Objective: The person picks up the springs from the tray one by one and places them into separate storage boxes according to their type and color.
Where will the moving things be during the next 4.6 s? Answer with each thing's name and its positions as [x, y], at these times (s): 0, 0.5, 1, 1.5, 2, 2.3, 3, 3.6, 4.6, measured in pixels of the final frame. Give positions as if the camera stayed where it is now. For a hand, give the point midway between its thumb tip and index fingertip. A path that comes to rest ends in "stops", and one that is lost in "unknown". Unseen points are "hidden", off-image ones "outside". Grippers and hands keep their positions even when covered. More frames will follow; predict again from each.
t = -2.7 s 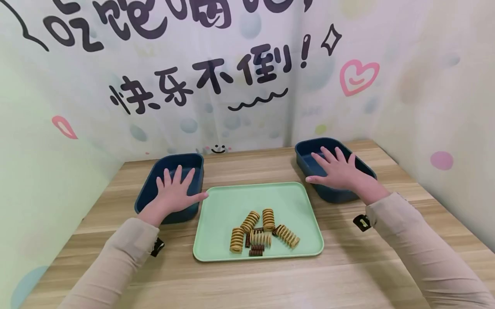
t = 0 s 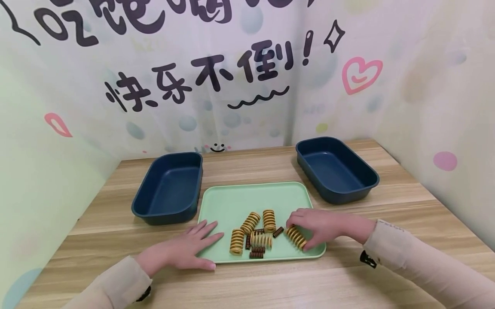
large yellow spring: [297, 237] [301, 228] [302, 201] [305, 188] [310, 174] [312, 164] [319, 142] [322, 141] [327, 159]
right hand: [294, 240] [298, 229] [300, 204] [302, 192] [308, 176] [311, 166] [316, 145] [319, 142] [325, 166]

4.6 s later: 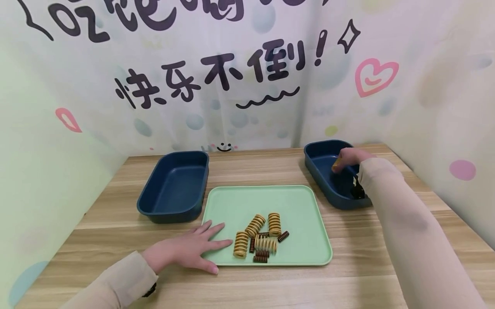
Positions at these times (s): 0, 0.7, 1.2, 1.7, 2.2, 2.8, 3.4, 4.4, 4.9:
large yellow spring: [338, 163] [339, 172] [339, 178] [355, 180] stops
right hand: [335, 170] [337, 177] [336, 169] [319, 151] [285, 175] [271, 217] [271, 222] [274, 225] [277, 219]

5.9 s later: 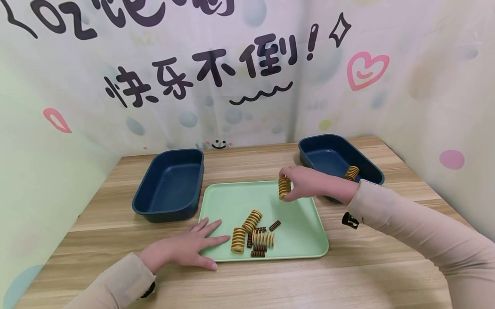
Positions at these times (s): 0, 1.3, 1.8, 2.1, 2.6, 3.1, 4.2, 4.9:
large yellow spring: [285, 187] [303, 157] [313, 148] [317, 144] [321, 141] [323, 139] [328, 147] hidden
right hand: [281, 190] [299, 159] [308, 149] [312, 146] [317, 143] [320, 141] [328, 150] [325, 161]

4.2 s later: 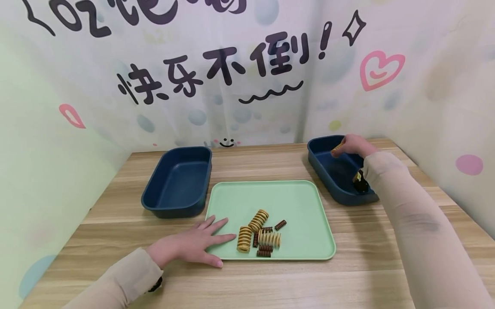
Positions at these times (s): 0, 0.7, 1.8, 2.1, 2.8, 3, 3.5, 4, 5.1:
large yellow spring: [339, 148] hidden [334, 166] [337, 166] [319, 155] stops
right hand: [338, 152] [334, 163] [334, 169] [333, 159] [300, 148] [289, 160] [271, 204] [267, 227] [268, 238]

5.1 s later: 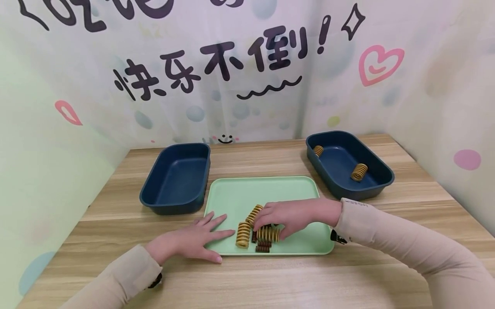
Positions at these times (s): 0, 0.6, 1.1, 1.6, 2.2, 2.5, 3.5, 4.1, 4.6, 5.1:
large yellow spring: [268, 233] [268, 234] [268, 234] [269, 233] [270, 221] [271, 214] [287, 180] [298, 164] [309, 154] [318, 148]
right hand: [266, 234] [266, 235] [266, 237] [267, 238] [267, 225] [268, 217] [282, 182] [293, 166] [305, 156] [314, 148]

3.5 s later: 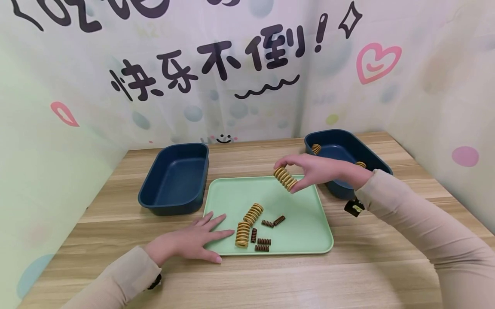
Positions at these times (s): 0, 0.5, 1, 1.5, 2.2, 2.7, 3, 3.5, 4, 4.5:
large yellow spring: [285, 179] [297, 163] [308, 153] [317, 147] [328, 137] [331, 134] [333, 131] [335, 132] [334, 136] [331, 146]
right hand: [281, 181] [292, 165] [303, 155] [312, 147] [324, 138] [327, 134] [329, 132] [331, 132] [329, 136] [328, 146]

